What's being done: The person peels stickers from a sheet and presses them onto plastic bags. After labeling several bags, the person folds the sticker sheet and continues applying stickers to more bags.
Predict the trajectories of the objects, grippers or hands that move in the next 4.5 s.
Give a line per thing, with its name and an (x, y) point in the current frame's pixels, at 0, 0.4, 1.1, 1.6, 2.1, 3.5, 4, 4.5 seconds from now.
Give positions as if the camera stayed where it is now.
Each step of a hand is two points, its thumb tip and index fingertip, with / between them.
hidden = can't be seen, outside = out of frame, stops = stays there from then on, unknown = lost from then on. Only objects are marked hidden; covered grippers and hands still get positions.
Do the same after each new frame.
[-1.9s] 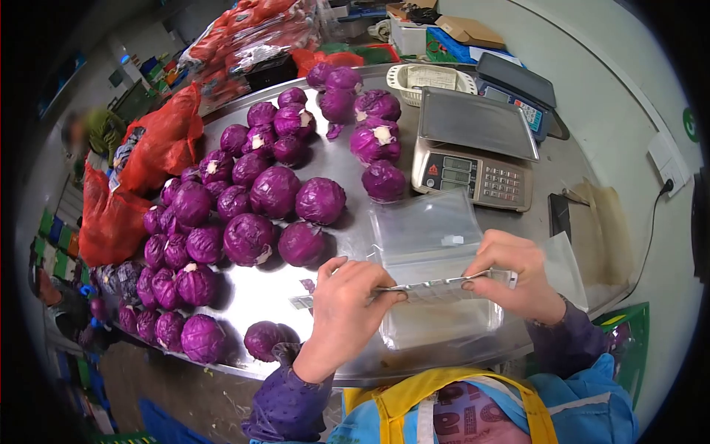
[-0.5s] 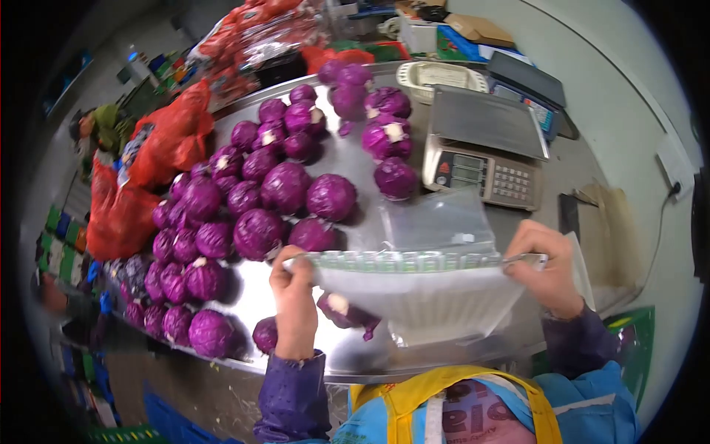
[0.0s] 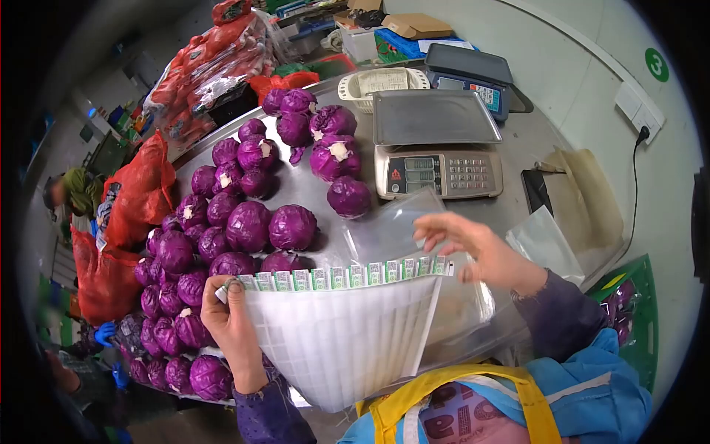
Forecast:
white sticker sheet: (342, 327) (327, 333) (328, 334) (337, 335) (300, 347) (331, 325) stops
bunch of green stickers: (408, 268) (378, 273) (378, 279) (374, 285) (459, 265) (469, 274) (490, 255) (494, 250)
clear plastic bag: (455, 311) (455, 311) (455, 311) (455, 311) (455, 311) (455, 311) (433, 290) (432, 289)
left hand: (234, 279)/(238, 285) (241, 275)/(245, 281) (244, 272)/(250, 277) (265, 269)/(269, 272) (240, 280)/(237, 272) (361, 265)/(358, 258) (400, 315)/(401, 307) (387, 291)/(388, 290)
right hand: (442, 276)/(423, 227) (396, 274)/(391, 259) (378, 281)/(381, 268) (380, 289)/(392, 281) (456, 249)/(457, 250) (457, 256)/(460, 259) (472, 236)/(476, 235) (478, 225)/(481, 229)

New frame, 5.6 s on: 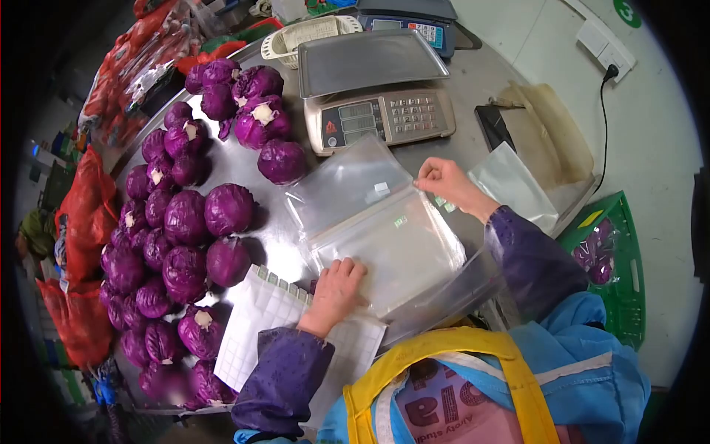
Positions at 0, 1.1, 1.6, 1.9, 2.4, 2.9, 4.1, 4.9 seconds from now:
bunch of green stickers: (444, 203) (449, 213) (437, 213) (437, 213) (402, 221) hidden hidden hidden
clear plastic bag: hidden hidden hidden hidden (384, 255) (384, 246) (377, 237) (347, 180)
left hand: (362, 286)/(360, 275) (362, 298)/(361, 273) (362, 278)/(355, 265) (358, 271)/(354, 265) (365, 272)/(359, 250) (353, 271)/(351, 266) (360, 287)/(356, 272) (262, 209)/(267, 207)
right hand: (415, 184)/(422, 183) (416, 189)/(420, 189) (413, 192)/(417, 192) (413, 192)/(416, 191) (389, 216)/(390, 208) (409, 187)/(413, 179) (412, 183)/(409, 171) (392, 236)/(387, 225)

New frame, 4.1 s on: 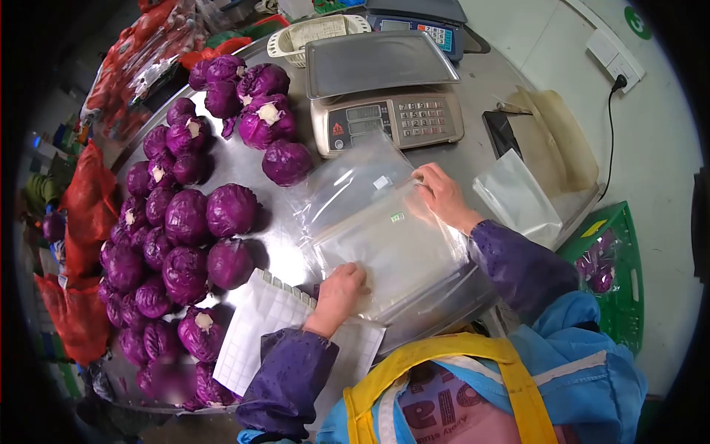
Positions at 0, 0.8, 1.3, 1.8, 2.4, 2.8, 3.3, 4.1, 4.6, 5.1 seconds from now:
white sticker sheet: (283, 322) (283, 322) (283, 322) (283, 322) (283, 322) (283, 322) (283, 322) (303, 344) (318, 342) (323, 344)
clear plastic bag: (383, 242) (355, 184) stops
left hand: (363, 293)/(361, 277) (267, 212)/(272, 210) (356, 309)/(335, 274) (368, 300)/(355, 277) (354, 304)/(356, 303) (373, 276)/(375, 275) (276, 270)/(256, 241) (249, 273)/(244, 280) (269, 271)/(261, 279) (272, 274)/(265, 280)
right hand: (419, 189)/(417, 177) (399, 243)/(395, 232) (376, 235)/(363, 210) (367, 252)/(360, 220) (371, 250)/(367, 219) (371, 248)/(367, 218) (372, 246)/(367, 219) (339, 312)/(346, 305) (308, 280)/(311, 277) (310, 299)/(318, 291)

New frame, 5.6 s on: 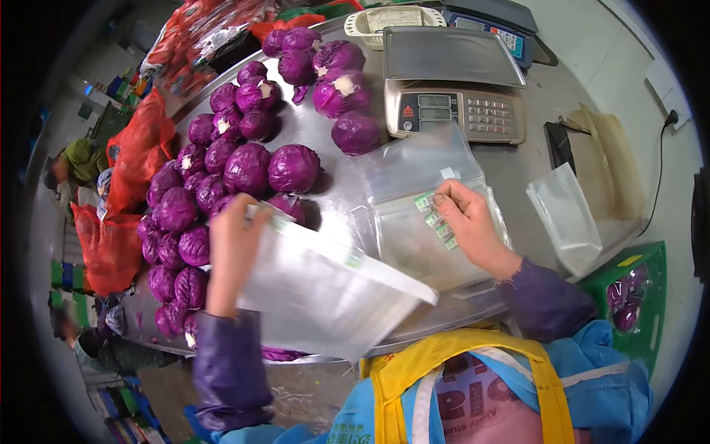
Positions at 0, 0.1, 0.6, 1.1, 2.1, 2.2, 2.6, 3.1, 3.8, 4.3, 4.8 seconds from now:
white sticker sheet: (322, 286) (288, 283) (260, 262) (260, 262) (260, 262) (260, 262) (260, 262) (260, 262) (260, 262) (253, 260) (253, 257)
bunch of green stickers: (436, 221) (452, 219) (479, 221) (501, 196) (459, 213) (460, 215) (498, 186) hidden hidden hidden hidden
bunch of green stickers: hidden hidden (273, 187) (273, 187) (273, 187) (273, 187) (273, 187) (273, 187) (273, 187) (274, 188) (257, 184)
clear plastic bag: (427, 244) (427, 244) (427, 244) (442, 242) hidden hidden hidden hidden hidden hidden hidden
clear plastic bag: hidden hidden hidden hidden (444, 246) (438, 241) (425, 186) (418, 165) hidden hidden hidden
clear plastic bag: hidden hidden hidden hidden hidden hidden (445, 242) (441, 236) (410, 181) (410, 164) (410, 164)
left hand: (266, 209)/(259, 208) (235, 192)/(227, 188) (365, 239)/(371, 213) (406, 252)/(405, 247) (406, 257)/(404, 238) (406, 272)/(409, 251) (344, 209)/(352, 210) (409, 268)/(406, 256) (338, 179)/(343, 178) (296, 224)/(280, 220) (286, 225)/(286, 232)
right hand: (434, 198)/(435, 210) (452, 198)/(451, 210) (483, 211)/(482, 216) (493, 182)/(493, 186) (458, 212)/(461, 206) (461, 213)/(462, 205) (488, 162)/(489, 162) (476, 199)/(475, 186) (449, 199)/(450, 192) (438, 179)/(428, 143) (301, 241)/(306, 239)

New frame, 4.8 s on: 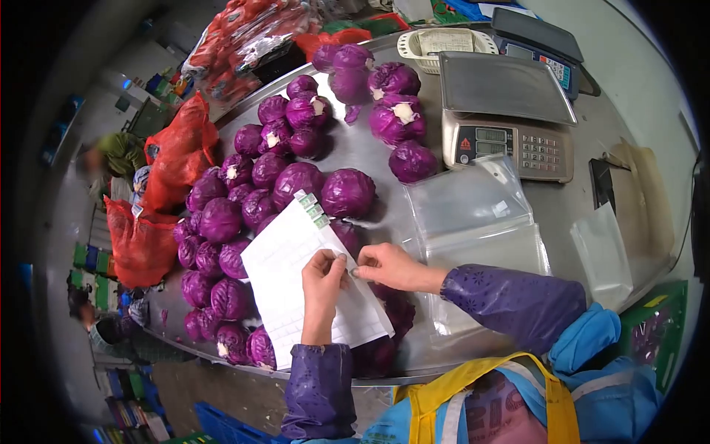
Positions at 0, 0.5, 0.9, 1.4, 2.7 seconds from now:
bunch of green stickers: (314, 210) (319, 211) (318, 200) (512, 222) hidden
left hand: (343, 255)/(342, 262) (345, 258)/(345, 263) (348, 257)/(346, 261) (395, 261)/(391, 250) (452, 297)/(453, 275)
right hand: (357, 272)/(360, 269) (325, 192)/(330, 183) (313, 194)/(315, 181) (517, 217)/(517, 204) (507, 241)/(505, 236)

